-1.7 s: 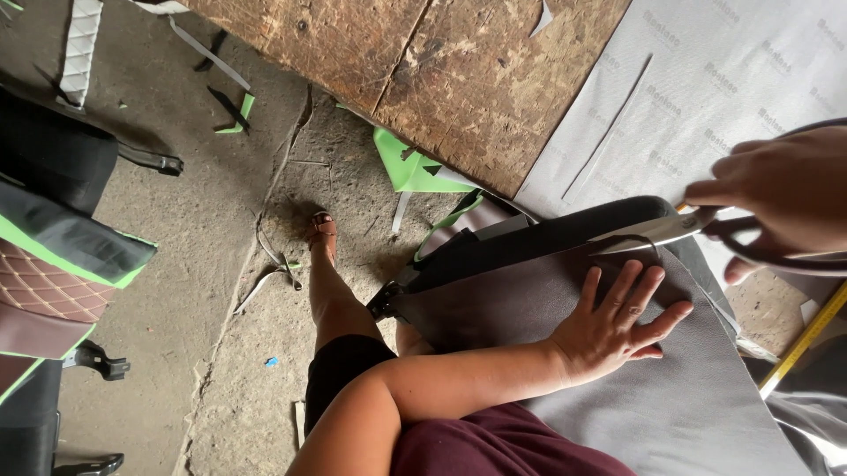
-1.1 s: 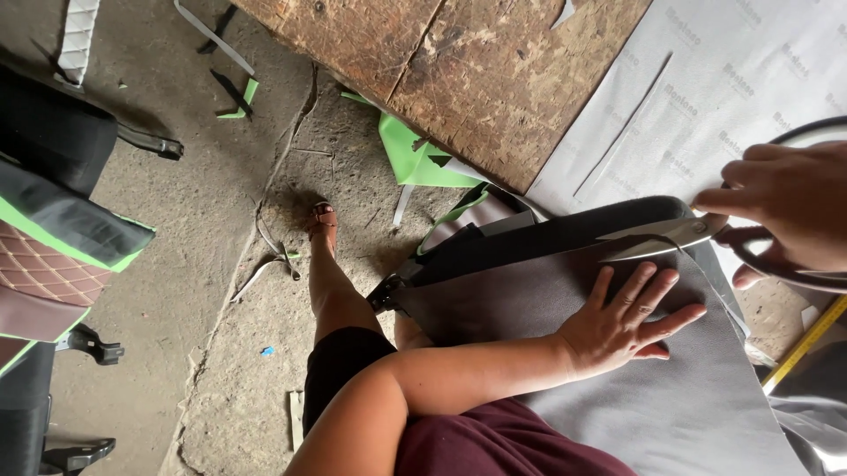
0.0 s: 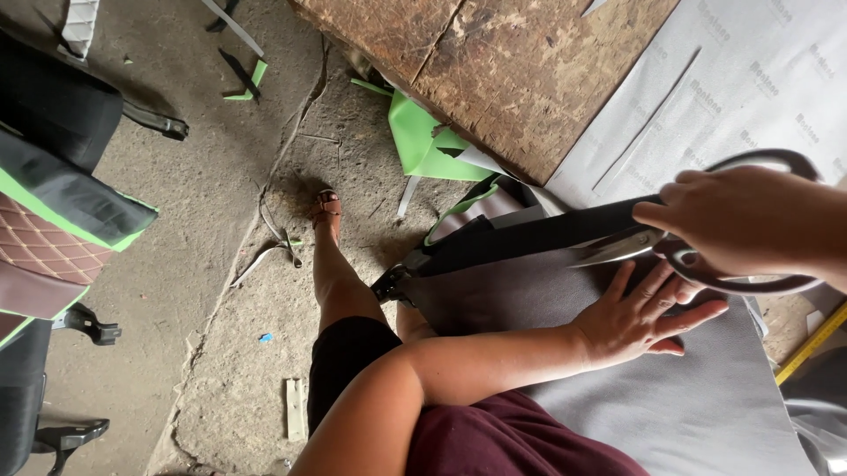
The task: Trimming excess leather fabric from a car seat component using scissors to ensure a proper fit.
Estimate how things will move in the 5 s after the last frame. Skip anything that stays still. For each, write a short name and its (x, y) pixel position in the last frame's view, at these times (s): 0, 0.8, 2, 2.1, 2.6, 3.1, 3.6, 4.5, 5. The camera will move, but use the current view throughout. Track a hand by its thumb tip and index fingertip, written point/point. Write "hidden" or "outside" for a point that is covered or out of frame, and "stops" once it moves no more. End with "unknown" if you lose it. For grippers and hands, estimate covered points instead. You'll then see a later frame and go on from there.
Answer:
large dark-handled scissors: (658, 238) (587, 249) (528, 259) (519, 260) (501, 262) (488, 261) (475, 263) (817, 227) (709, 220)
dark brown leather panel: (635, 390) (628, 392) (636, 405) (636, 405) (635, 403) (626, 398) (631, 395) (654, 395) (674, 404)
left hand: (685, 357)/(720, 309) (691, 353)/(723, 309) (686, 356)/(711, 306) (688, 355)/(708, 303) (688, 347)/(701, 295) (675, 332)/(679, 279) (689, 337)/(686, 286) (685, 347)/(718, 297) (684, 341)/(713, 292)
right hand: (695, 255)/(643, 218) (632, 257)/(584, 226) (545, 312)/(537, 250) (541, 317)/(527, 246) (521, 304)/(505, 249) (505, 301)/(490, 250) (491, 303)/(476, 250) (785, 274)/(842, 223) (706, 237)/(722, 207)

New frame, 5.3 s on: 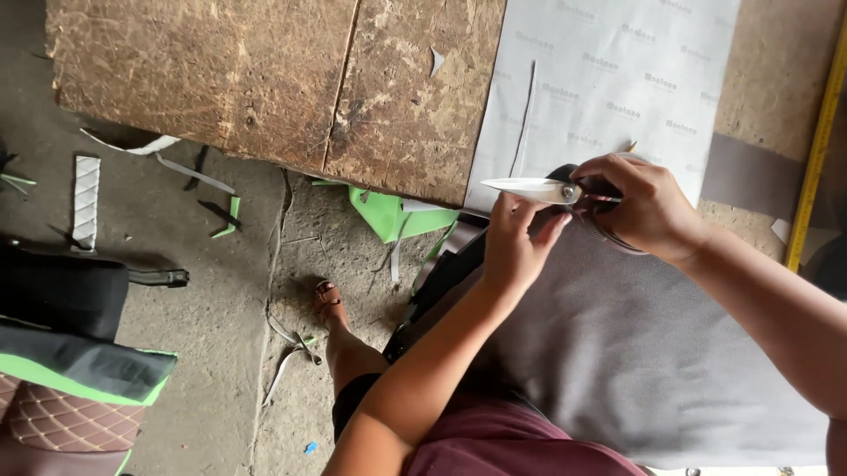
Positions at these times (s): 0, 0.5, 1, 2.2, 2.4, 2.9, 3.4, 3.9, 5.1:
large dark-handled scissors: (572, 193) (598, 261) (666, 287) (832, 361) outside outside outside (845, 457) (845, 442)
dark brown leather panel: (629, 337) (666, 375) (667, 408) (664, 384) (663, 379) (680, 387) (696, 405) (666, 401) (785, 467)
left hand: (566, 218)/(548, 196) (568, 277)/(572, 263) (594, 282)/(590, 277) (554, 274)/(536, 211) (524, 226)/(517, 211) (542, 218)/(555, 217) (566, 251)/(554, 224) (589, 257)/(568, 230) (801, 448)/(832, 438)
right hand: (572, 203)/(577, 179) (596, 261)/(596, 230) (638, 324)/(669, 270) (793, 318)/outside outside (819, 427)/outside (839, 451)/outside (824, 432)/outside (827, 442)/outside

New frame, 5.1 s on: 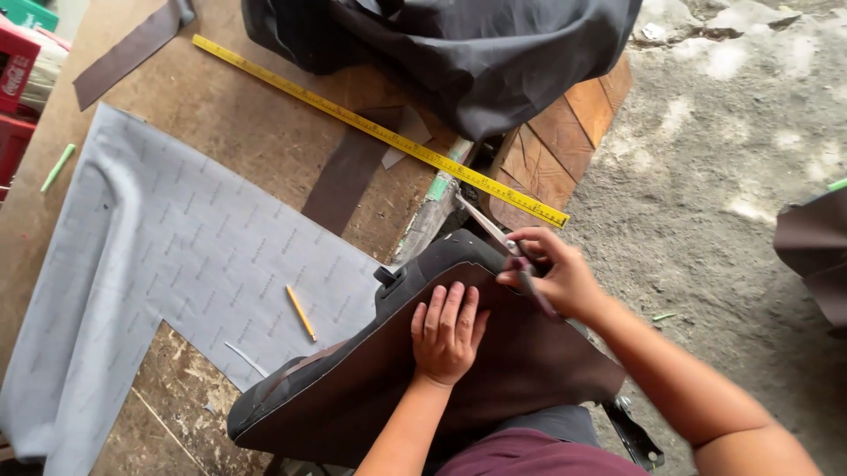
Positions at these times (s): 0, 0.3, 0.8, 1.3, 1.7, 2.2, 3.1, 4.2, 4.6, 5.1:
large dark-handled scissors: (513, 251) (537, 247) (516, 252) (524, 248) (525, 233) (512, 227) (507, 227) (547, 238) (522, 279) (518, 272)
dark brown leather panel: (457, 377) (467, 364) (393, 370) (392, 374) (391, 378) (389, 381) (392, 375) (389, 380) (403, 381) (393, 377)
right hand: (497, 280)/(507, 236) (543, 295)/(528, 234) (528, 301)/(511, 241) (546, 297)/(521, 235) (560, 277)/(540, 231) (551, 268)/(513, 221) (550, 267)/(518, 222) (549, 293)/(539, 229) (511, 328)/(512, 265) (507, 319)/(506, 258)

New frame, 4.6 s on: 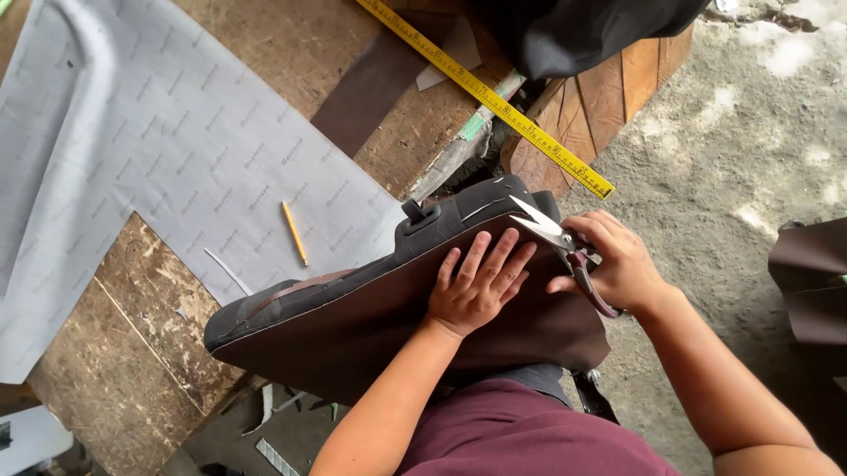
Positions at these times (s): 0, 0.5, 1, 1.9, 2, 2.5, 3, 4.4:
large dark-handled scissors: (568, 242) (568, 233) (600, 198) (586, 183) (584, 179) (588, 186) (584, 174) (592, 288)
dark brown leather panel: (423, 324) (412, 318) (411, 318) (408, 317) (409, 317) (409, 320) (409, 321) (466, 331)
left hand: (523, 275)/(535, 245) (522, 274)/(533, 244) (530, 268)/(533, 240) (532, 268)/(535, 238) (532, 269)/(535, 239) (533, 269)/(536, 239) (531, 268)/(536, 238) (538, 289)/(534, 241)
right hand: (543, 290)/(560, 225) (543, 280)/(557, 216) (612, 262)/(591, 190) (617, 239)/(586, 176) (613, 232)/(601, 179) (615, 242)/(583, 174) (610, 228)/(593, 174) (562, 309)/(586, 271)

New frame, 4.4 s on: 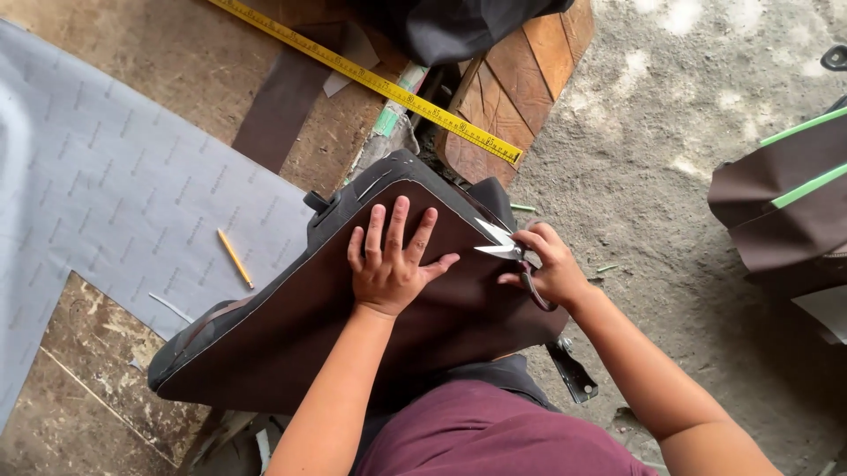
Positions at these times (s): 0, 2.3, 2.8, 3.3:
large dark-handled scissors: (520, 251) (437, 161) (436, 174) (427, 196)
dark brown leather panel: (390, 311) (410, 310) (378, 318) (367, 355)
right hand: (498, 278)/(511, 236) (437, 196)/(448, 176) (449, 203)/(448, 185) (427, 214)/(430, 200)

